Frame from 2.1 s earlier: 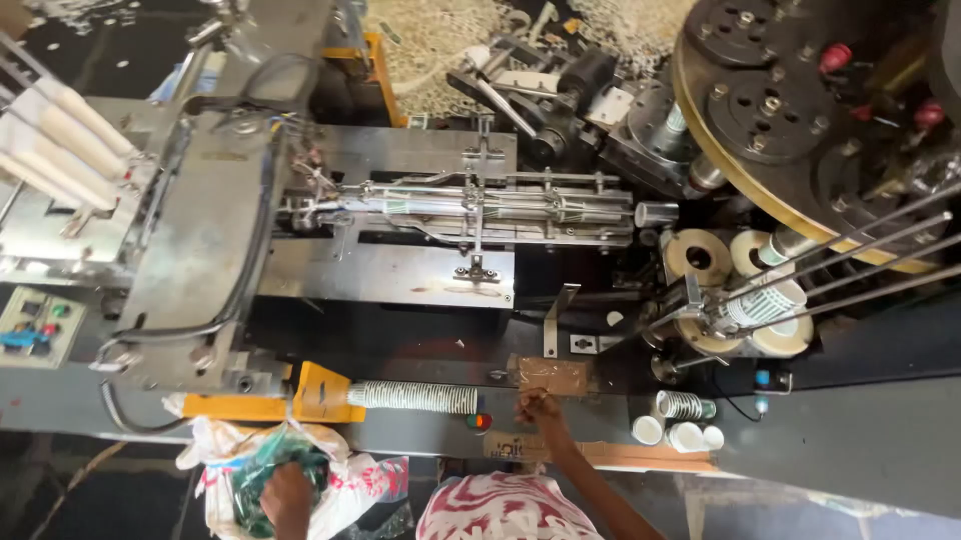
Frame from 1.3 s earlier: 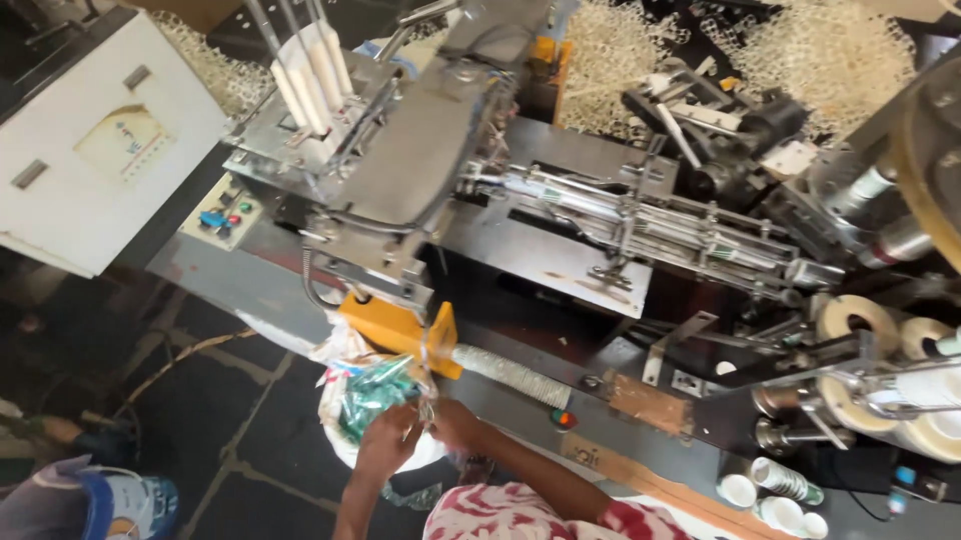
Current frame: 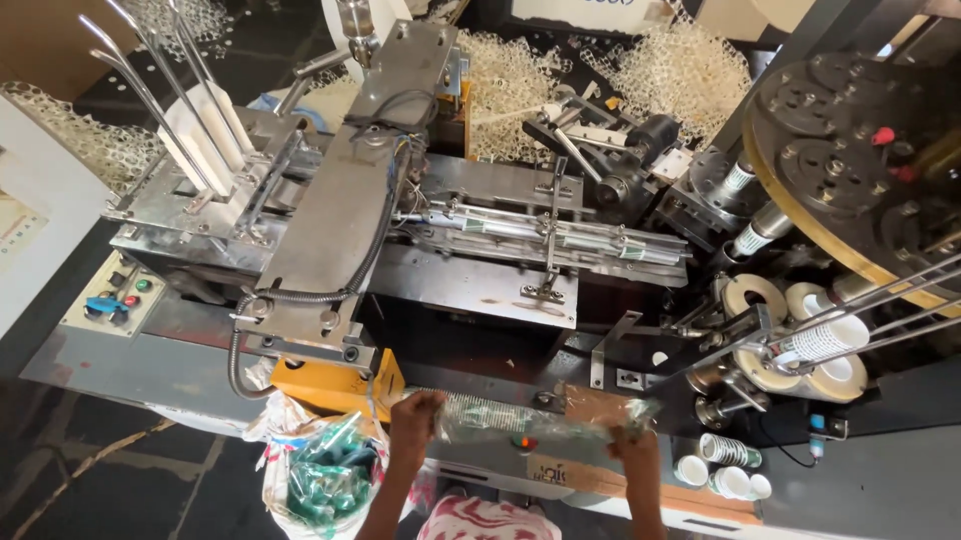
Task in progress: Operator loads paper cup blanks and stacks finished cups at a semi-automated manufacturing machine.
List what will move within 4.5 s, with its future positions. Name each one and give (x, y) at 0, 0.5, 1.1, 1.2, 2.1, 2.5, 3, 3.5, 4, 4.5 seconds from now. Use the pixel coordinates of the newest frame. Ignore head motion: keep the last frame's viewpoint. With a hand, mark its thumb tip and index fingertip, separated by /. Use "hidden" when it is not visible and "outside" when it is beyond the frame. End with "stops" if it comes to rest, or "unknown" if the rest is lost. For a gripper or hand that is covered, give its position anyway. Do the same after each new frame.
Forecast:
clear green-printed plastic sleeve: (526, 422) (543, 429) (534, 486) (528, 506) (477, 461) (430, 442) (452, 433) (480, 428) (474, 467) (489, 423)
long stack of paper cups: (473, 409) (473, 409) (473, 409) (473, 409) (473, 409) (462, 432) (513, 468) (505, 470) (480, 472) (492, 428)
left hand: (442, 398)/(444, 402) (523, 437)/(523, 432) (528, 476)/(527, 475) (518, 512)/(519, 512) (444, 436)/(456, 429) (410, 399)/(415, 375) (460, 382)/(475, 364) (484, 425)/(496, 406) outside/(500, 486) (511, 444)/(521, 439)
right hand: (614, 424)/(616, 435) (549, 438)/(556, 445) (546, 473)/(545, 467) (537, 506)/(552, 501) (511, 409)/(504, 403) (475, 449)/(491, 421) (519, 425)/(532, 401) (496, 423)/(499, 402) (505, 513)/(503, 460) (506, 453)/(500, 424)

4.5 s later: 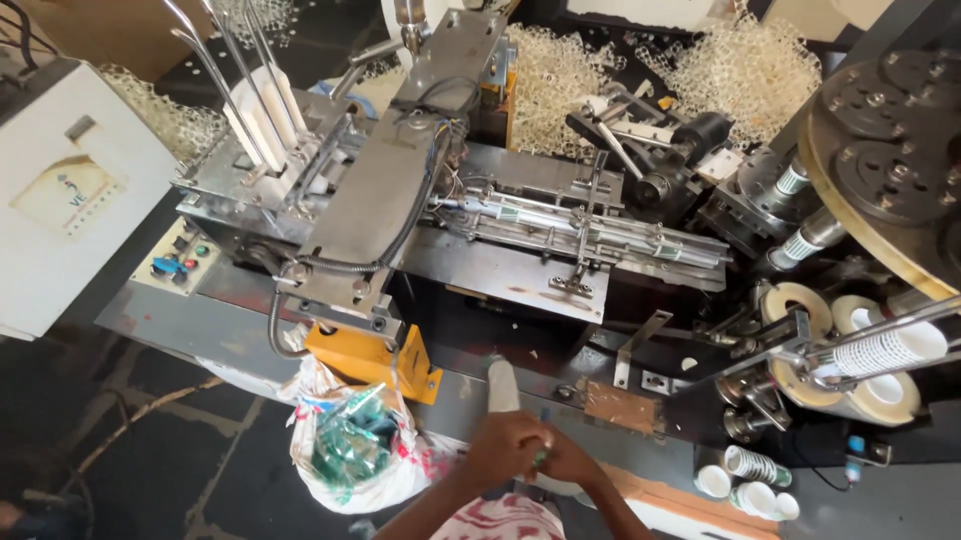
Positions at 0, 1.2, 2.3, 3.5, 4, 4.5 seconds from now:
clear green-printed plastic sleeve: (508, 408) (537, 445) (577, 392) (563, 378) (582, 401) (596, 383)
long stack of paper cups: (506, 405) (533, 450) (576, 389) (551, 372) (583, 404) (606, 379)
left hand: (528, 430)/(538, 426) (540, 402)/(542, 392) (566, 429)/(558, 413) (570, 388)/(573, 368) (579, 359)/(579, 352) (587, 360)/(587, 359)
right hand: (523, 439)/(519, 410) (566, 461)/(569, 466) (604, 436)/(591, 426) (581, 384)/(575, 378) (585, 372)/(586, 355) (585, 376)/(595, 357)

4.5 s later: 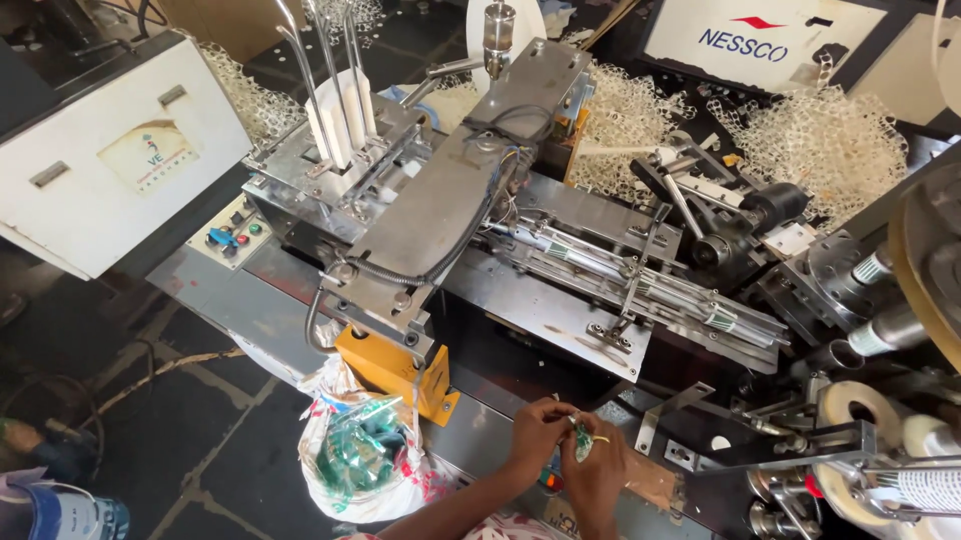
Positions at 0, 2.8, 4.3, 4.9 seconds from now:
clear green-printed plastic sleeve: (580, 442) (692, 455) hidden hidden
long stack of paper cups: (580, 445) (694, 465) hidden hidden
left hand: (576, 416)/(576, 415) (649, 472)/(655, 475) (354, 421)/(352, 423) (278, 531)/(273, 507)

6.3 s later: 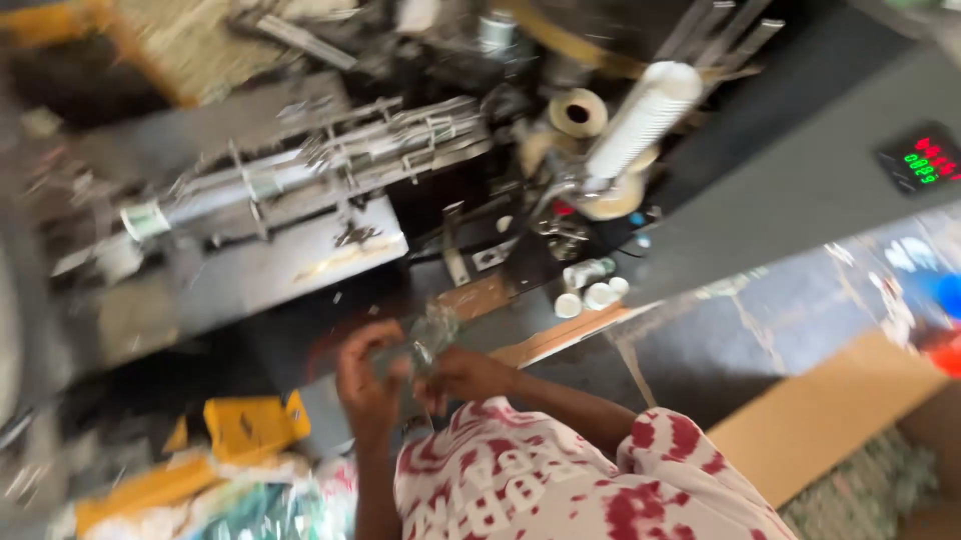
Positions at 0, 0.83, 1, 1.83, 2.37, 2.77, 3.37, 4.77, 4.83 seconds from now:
clear green-printed plastic sleeve: (420, 345) (429, 290) (437, 312) (467, 384) (430, 329) (454, 332) (456, 345) (431, 342) (430, 340)
long stack of paper cups: (643, 123) (643, 123) (643, 123) (643, 123) (731, 22) (597, 175) (472, 320) (404, 349) (404, 347)
left hand: (421, 354)/(407, 340) (417, 329)/(407, 333) (422, 334)/(425, 320) (439, 462)/(427, 445) (432, 371)/(435, 357) (413, 372)/(416, 353) (459, 352)/(436, 312) (418, 360)/(391, 329) (419, 360)/(391, 329)
right hand: (433, 376)/(424, 367) (447, 351)/(457, 328) (459, 337)/(473, 338) (534, 457)/(517, 451) (694, 86)/(713, 36) unknown

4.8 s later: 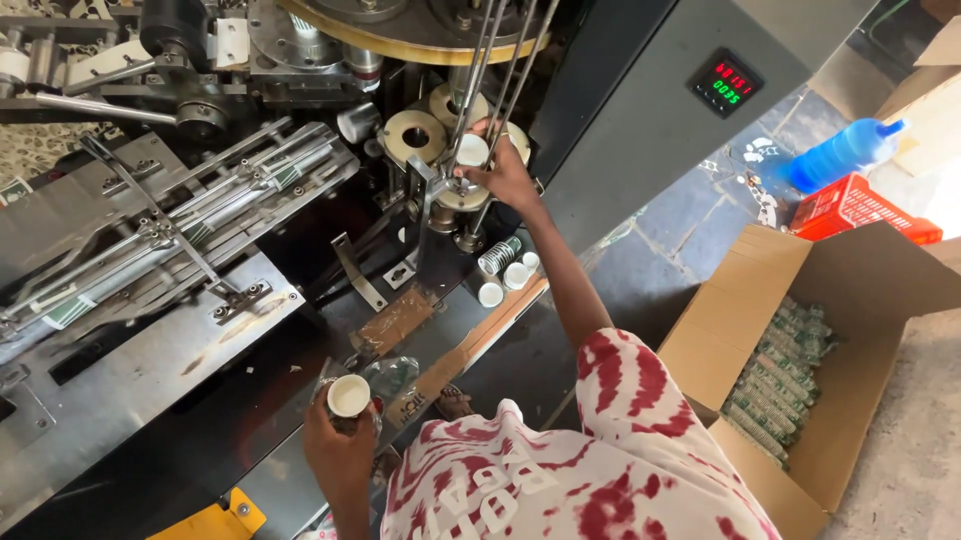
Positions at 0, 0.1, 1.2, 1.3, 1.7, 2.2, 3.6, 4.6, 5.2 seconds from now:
clear green-printed plastic sleeve: (375, 382) (374, 381) (383, 398) (383, 399) (383, 400) (381, 398) (342, 461) (315, 435) (476, 439)
long stack of paper cups: (350, 399) (350, 397) (354, 397) (354, 399) (356, 399) (353, 402) (375, 455) (343, 417) (496, 419)
left hand: (368, 405)/(329, 384) (368, 404)/(330, 384) (373, 406)/(340, 382) (373, 406)/(341, 382) (375, 405)/(342, 380) (372, 406)/(338, 383) (404, 438)/(364, 390) (373, 401)/(360, 395) (398, 384)/(398, 367)
right hand: (456, 172)/(472, 126) (455, 171)/(470, 130) (461, 175)/(480, 137) (460, 174)/(480, 135) (460, 171)/(479, 135) (460, 167)/(480, 130) (389, 430)/(352, 411) (389, 367)/(365, 347) (418, 351)/(409, 347)

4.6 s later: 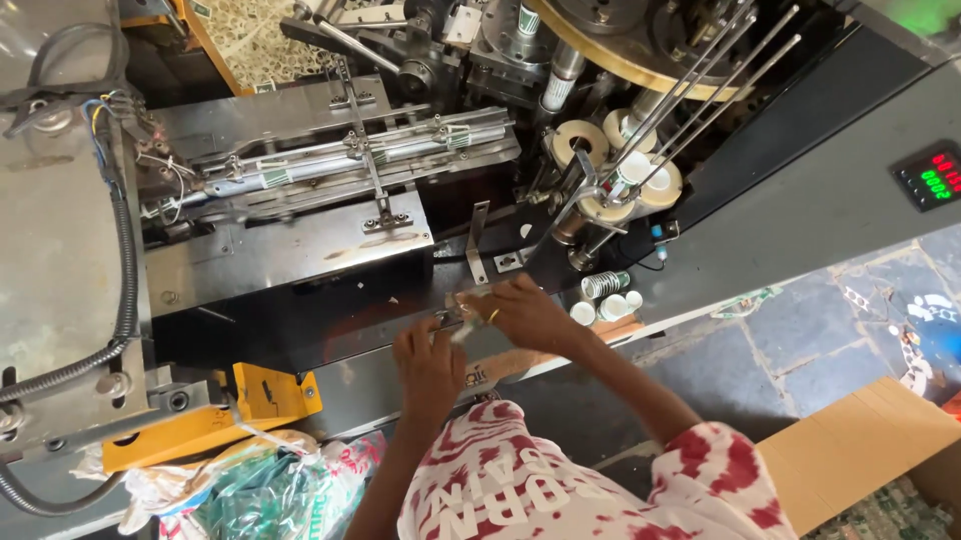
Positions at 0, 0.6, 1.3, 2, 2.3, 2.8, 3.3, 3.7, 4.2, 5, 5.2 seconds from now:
clear green-printed plastic sleeve: (463, 320) (584, 382) (519, 374) (439, 354) (444, 366) (473, 382) (491, 329) (812, 380) (934, 436) hidden hidden
long stack of paper cups: (463, 330) (590, 386) (522, 378) (440, 360) (447, 373) (476, 391) (506, 341) (812, 380) (934, 436) hidden hidden
left hand: (460, 347)/(452, 337) (485, 341)/(493, 326) (487, 339)/(477, 315) (445, 345)/(444, 339) (438, 357)/(443, 358) (458, 342)/(472, 340) (438, 330)/(451, 343) (519, 306)/(517, 296) (540, 350)/(551, 332) (498, 370)/(494, 353) (508, 369)/(504, 352)
right hand: (483, 324)/(469, 299) (505, 325)/(497, 318) (494, 320)/(487, 310) (457, 331)/(453, 323) (445, 356)/(444, 338) (470, 341)/(478, 349) (473, 346)/(486, 290) (756, 414)/(788, 411) (540, 373)/(533, 350) (498, 404)/(463, 382) (510, 402)/(477, 374)

